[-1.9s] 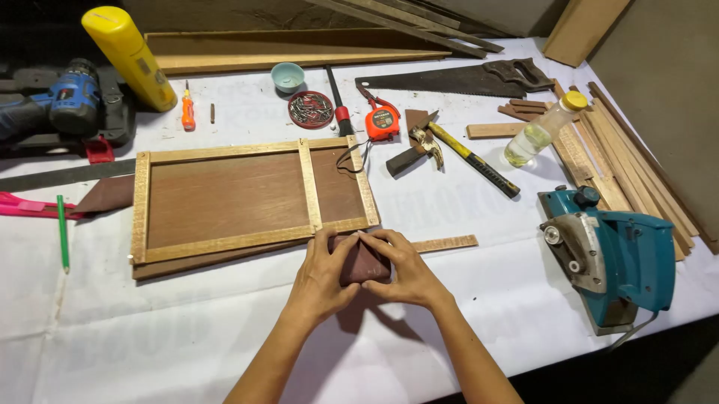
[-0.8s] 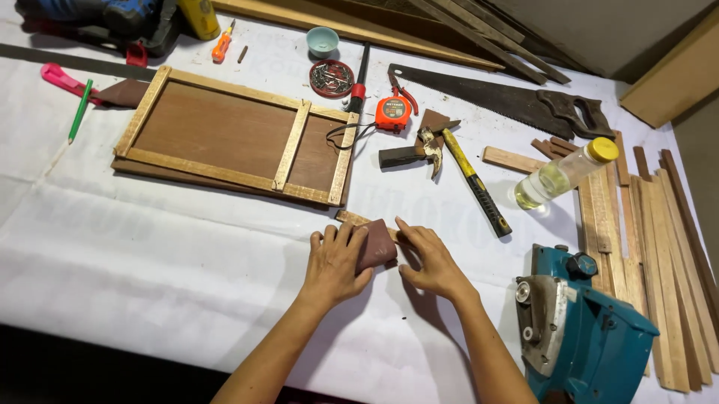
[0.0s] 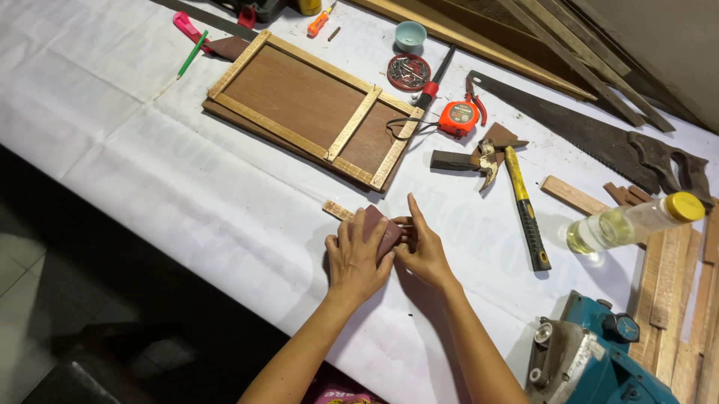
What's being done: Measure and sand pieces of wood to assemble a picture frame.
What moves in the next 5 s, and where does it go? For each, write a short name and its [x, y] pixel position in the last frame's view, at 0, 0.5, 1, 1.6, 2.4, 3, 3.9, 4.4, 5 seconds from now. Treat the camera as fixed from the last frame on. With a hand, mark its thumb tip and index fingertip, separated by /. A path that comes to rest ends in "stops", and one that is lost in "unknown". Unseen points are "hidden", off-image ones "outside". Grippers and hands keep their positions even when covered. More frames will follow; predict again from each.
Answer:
folded maroon sandpaper: [376, 232] [337, 205] [358, 218] [368, 222] [341, 216] [354, 216] [303, 199] [345, 212] [334, 201]
short thin wood strip: [368, 227] [363, 219] [348, 225] [345, 220] [342, 216] [342, 214] [340, 213] [346, 216] [342, 211]
left hand: [388, 257]/[383, 219] [347, 223]/[342, 199] [367, 234]/[362, 213] [369, 240]/[367, 218] [341, 233]/[343, 216] [359, 235]/[358, 216] [309, 214]/[309, 204] [344, 229]/[346, 222] [345, 220]/[341, 200]
right hand: [400, 246]/[412, 194] [391, 240]/[413, 187] [379, 238]/[405, 184] [381, 235]/[395, 190] [371, 234]/[380, 201] [374, 230]/[382, 200] [372, 231]/[381, 201] [372, 231]/[382, 201] [364, 224]/[363, 212]

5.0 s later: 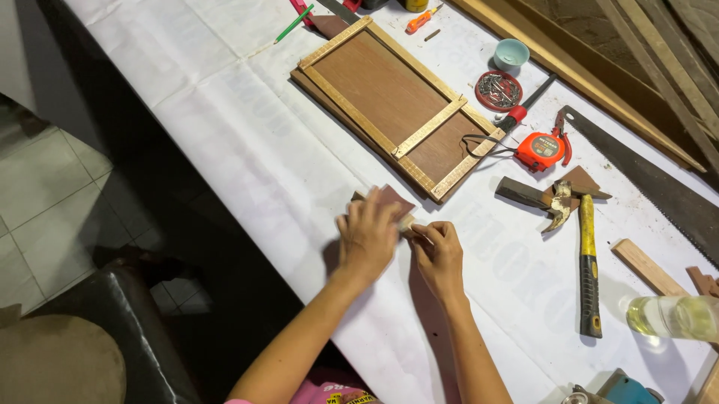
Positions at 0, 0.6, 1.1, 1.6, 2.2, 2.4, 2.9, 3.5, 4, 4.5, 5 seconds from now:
folded maroon sandpaper: [389, 208] [374, 203] [355, 195] [403, 226] [381, 203] [403, 214] [390, 208] [364, 196] [350, 197] [382, 208] [398, 210]
left hand: [395, 229]/[396, 208] [379, 221]/[380, 203] [359, 212]/[363, 194] [405, 245]/[407, 224] [387, 222]/[386, 205] [403, 232]/[404, 214] [393, 223]/[391, 210] [366, 211]/[365, 195] [359, 212]/[358, 199] [385, 226]/[386, 215] [407, 227]/[402, 214]

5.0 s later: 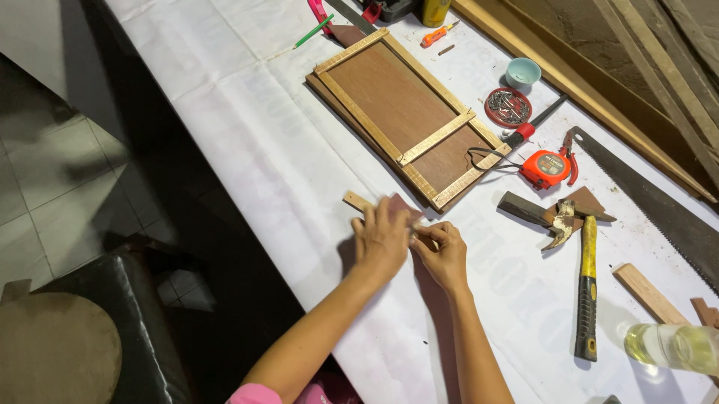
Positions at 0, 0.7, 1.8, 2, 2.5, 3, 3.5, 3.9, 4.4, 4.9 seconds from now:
folded maroon sandpaper: [399, 214] [389, 204] [342, 189] [381, 202] [348, 194] [355, 203] [365, 206] [405, 231] [424, 266] [421, 256]
short thin wood strip: [386, 220] [382, 220] [377, 213] [385, 223] [384, 217] [385, 222] [389, 225] [402, 239] [425, 268] [431, 263]
left hand: [406, 231]/[402, 218] [397, 221]/[394, 209] [355, 203]/[352, 191] [390, 219]/[384, 209] [355, 207]/[352, 197] [368, 220]/[365, 207] [371, 222]/[369, 206] [398, 252]/[405, 229] [414, 285]/[431, 259] [400, 233]/[424, 225]
right hand: [411, 241]/[418, 228] [410, 235]/[415, 228] [413, 233]/[415, 231] [411, 237]/[412, 234] [413, 241]/[413, 238] [412, 244]/[413, 241] [400, 239]/[404, 226] [417, 263]/[422, 250] [424, 299]/[456, 278] [378, 255]/[424, 237]

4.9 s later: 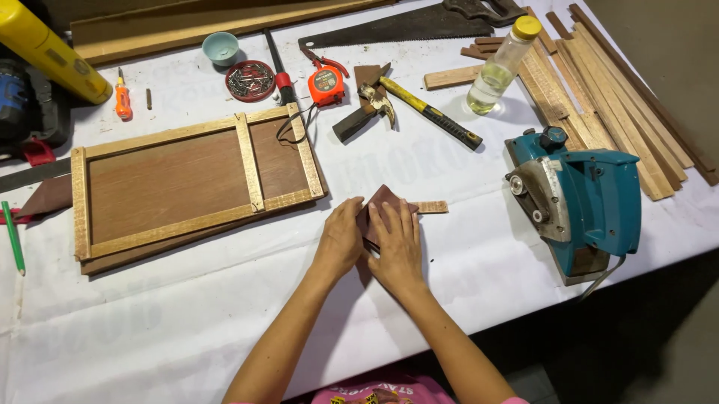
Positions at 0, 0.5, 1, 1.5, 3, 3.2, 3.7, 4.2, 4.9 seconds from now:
folded maroon sandpaper: [386, 214] [393, 216] [425, 214] [393, 215] [439, 210] [411, 208] [443, 206] [424, 211] [431, 208]
left hand: [354, 224]/[358, 198] [349, 220]/[358, 210] [341, 218]/[357, 208] [345, 219]/[353, 215] stops
right hand: [365, 254]/[373, 204] [365, 241]/[372, 207] [406, 226]/[417, 201] [374, 233]/[382, 207] [422, 224]/[429, 204] [397, 225]/[403, 203] [426, 220]/[434, 199] [410, 228]/[416, 204] [415, 225]/[419, 202]

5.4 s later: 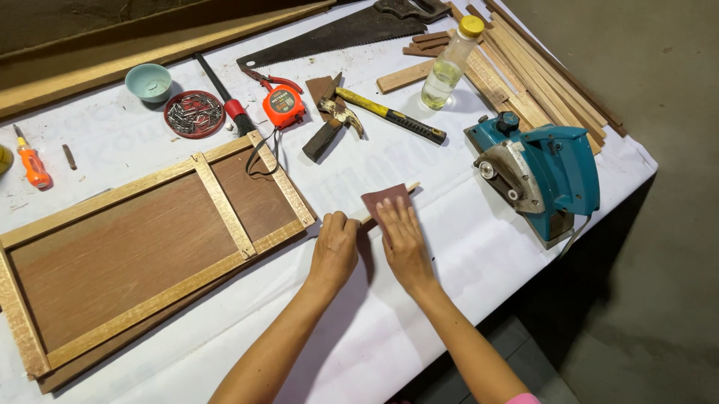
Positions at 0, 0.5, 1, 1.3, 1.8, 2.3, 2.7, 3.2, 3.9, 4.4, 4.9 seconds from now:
folded maroon sandpaper: [389, 206] [423, 181] [397, 194] [409, 185] [418, 182] [378, 213] [398, 197] [378, 216] [379, 216] [409, 191] [388, 208]
right hand: [386, 230]/[383, 203] [416, 199]/[413, 177] [391, 215]/[386, 192] [405, 201]/[402, 180] [412, 202]/[405, 178] [377, 233]/[370, 211] [398, 216]/[386, 195] [379, 234]/[365, 212] [379, 234]/[366, 211] [407, 206]/[397, 184] [387, 224]/[374, 203]

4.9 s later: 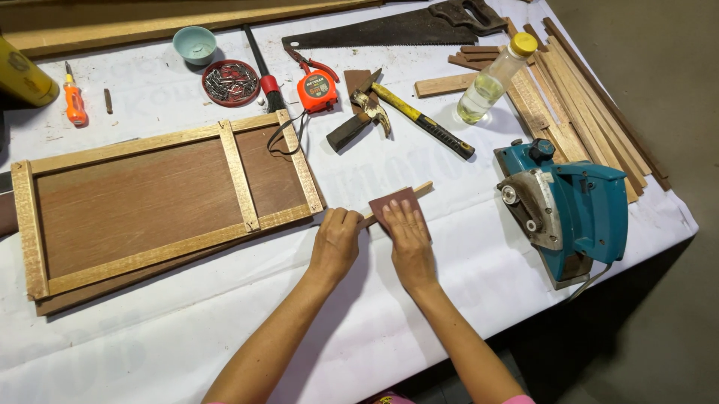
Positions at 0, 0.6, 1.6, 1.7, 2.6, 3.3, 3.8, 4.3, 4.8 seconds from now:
folded maroon sandpaper: [399, 213] [397, 213] [427, 195] [397, 207] [386, 227] [390, 225] [406, 214] [443, 211] [413, 222]
left hand: [354, 221]/[356, 222] [348, 228]/[358, 227] [349, 225]/[355, 229] [349, 226]/[356, 228] [355, 235]/[362, 229] [355, 232]/[359, 234] [351, 234]/[359, 234] stops
right hand: [395, 229]/[386, 206] [395, 228]/[385, 205] [424, 208]/[417, 185] [399, 224]/[388, 200] [381, 241]/[374, 218] [386, 242]/[376, 218] [405, 231]/[396, 208] [437, 224]/[433, 201] [412, 237]/[400, 213]

